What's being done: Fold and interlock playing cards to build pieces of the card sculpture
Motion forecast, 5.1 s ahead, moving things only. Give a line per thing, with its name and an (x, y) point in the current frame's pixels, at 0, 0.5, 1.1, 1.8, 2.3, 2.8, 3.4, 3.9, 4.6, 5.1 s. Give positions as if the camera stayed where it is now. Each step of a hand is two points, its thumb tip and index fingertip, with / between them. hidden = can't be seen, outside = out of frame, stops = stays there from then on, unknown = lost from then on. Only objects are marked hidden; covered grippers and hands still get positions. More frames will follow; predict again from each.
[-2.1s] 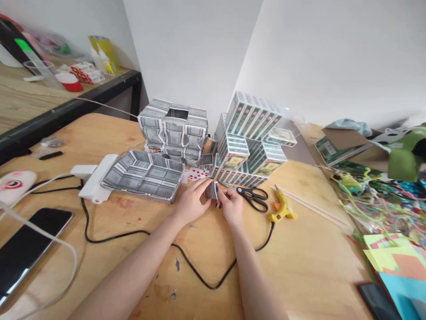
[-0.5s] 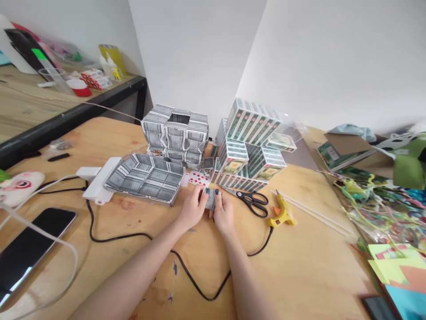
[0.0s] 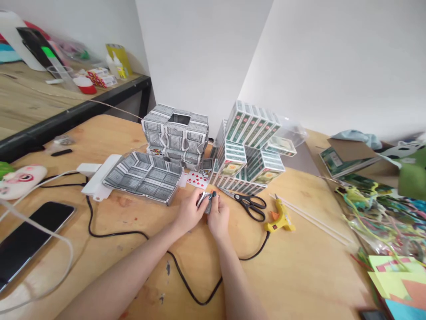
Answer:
folded grey-patterned card piece: (208, 201) (204, 201) (201, 202) (204, 202) (207, 201) (218, 196) (189, 175) hidden hidden hidden
grey tray made of playing cards: (144, 177) (144, 177) (144, 177) (144, 177) (144, 177) (144, 177) (144, 177) (144, 177) (91, 142) (132, 167)
small bunch of face-up playing cards: (197, 180) (197, 180) (197, 180) (197, 180) (197, 180) (197, 180) (200, 192) (200, 190) (198, 187) (207, 194)
left hand: (208, 198)/(205, 199) (202, 190)/(199, 199) (197, 190)/(194, 200) (204, 198)/(202, 200) (201, 197)/(199, 186) (205, 203)/(207, 191) (180, 177)/(181, 165) (160, 214)/(165, 202) (103, 169)/(106, 170) (145, 189)/(153, 191)
right hand: (215, 195)/(209, 205) (214, 194)/(206, 206) (208, 199)/(205, 206) (211, 198)/(206, 202) (213, 196)/(211, 198) (230, 193)/(225, 197) (219, 192)/(213, 193) (214, 193)/(209, 197) (205, 202)/(201, 197) (166, 199)/(174, 183)

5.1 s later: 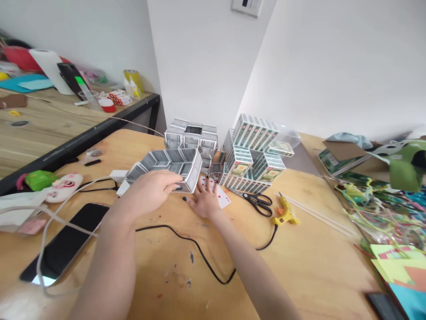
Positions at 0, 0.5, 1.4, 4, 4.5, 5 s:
grey tray made of playing cards: (166, 168) (170, 173) (170, 178) stops
small bunch of face-up playing cards: (218, 195) (222, 211) (217, 203) (227, 209) (229, 210) (223, 204)
left hand: (177, 184)/(181, 187) (181, 187)/(180, 195) (202, 216)/(206, 205) (232, 236)/(230, 217) (234, 240)/(237, 216) (227, 228)/(230, 206)
right hand: (185, 198)/(190, 184) (193, 218)/(196, 202) (237, 194)/(234, 193) unknown

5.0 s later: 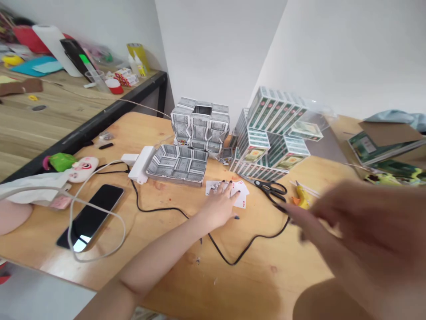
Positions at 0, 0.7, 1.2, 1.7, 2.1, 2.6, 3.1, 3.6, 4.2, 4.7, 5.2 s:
small bunch of face-up playing cards: (233, 191) (236, 194) (233, 181) stops
left hand: (236, 215)/(240, 194) (222, 196)/(224, 191) (227, 181)/(224, 179) (223, 179)/(224, 175) (224, 179)/(220, 183) (225, 178)/(225, 181) (225, 181)/(226, 180) stops
right hand: (305, 230)/(304, 219) (236, 199)/(244, 190) (242, 180)/(240, 183) (233, 184)/(232, 185) (237, 181)/(235, 190) (237, 181)/(236, 190) (237, 180)/(234, 188) (234, 181)/(232, 185) stops

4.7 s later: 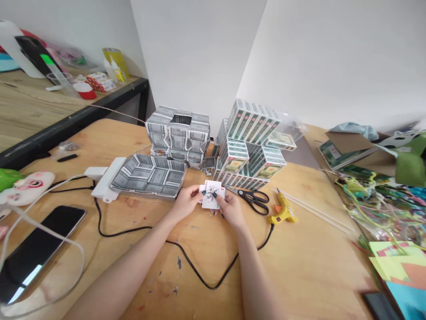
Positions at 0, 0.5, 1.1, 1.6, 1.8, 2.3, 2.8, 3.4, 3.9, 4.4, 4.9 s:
left hand: (206, 194)/(210, 190) (207, 193)/(210, 191) (202, 186)/(205, 193) (207, 191)/(212, 194) (208, 192)/(213, 193) (209, 192)/(209, 193) (209, 192)/(207, 193) (208, 192)/(206, 195) (208, 191)/(203, 197) stops

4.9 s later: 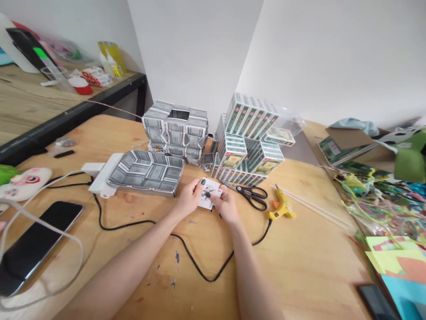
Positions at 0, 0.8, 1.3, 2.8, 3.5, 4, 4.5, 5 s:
small bunch of face-up playing cards: (210, 194) (211, 191) (213, 190) (217, 193) (222, 193) (217, 195) stops
left hand: (204, 184)/(202, 192) (205, 187)/(200, 196) (208, 190)/(203, 196) (212, 197)/(205, 202) (215, 200)/(208, 204) (210, 193)/(205, 202) (209, 192)/(209, 192) (211, 193)/(207, 197)
right hand: (209, 194)/(208, 193) (212, 192)/(212, 191) (214, 190)/(214, 190) (212, 193)/(217, 187) (217, 190)/(222, 183) (218, 187)/(217, 187) (216, 189)/(214, 190) (218, 186)/(215, 185)

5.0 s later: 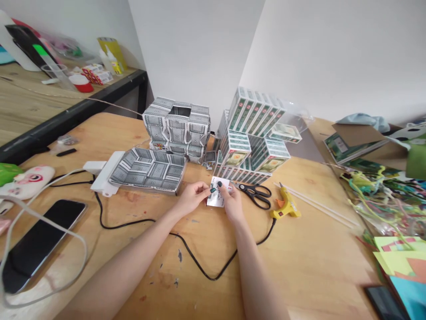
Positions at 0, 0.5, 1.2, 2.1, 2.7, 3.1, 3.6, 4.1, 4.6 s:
small bunch of face-up playing cards: (218, 191) (214, 187) (214, 189) (214, 191) (213, 190) (212, 197) (213, 195) (212, 200) (212, 200)
right hand: (220, 185)/(218, 184) (221, 186)/(215, 186) (219, 189)/(216, 187) (219, 191)/(217, 189) (216, 191)/(216, 193) (215, 190)/(214, 184) (220, 187)/(221, 190) (213, 193)/(211, 195) (217, 197)/(211, 192)

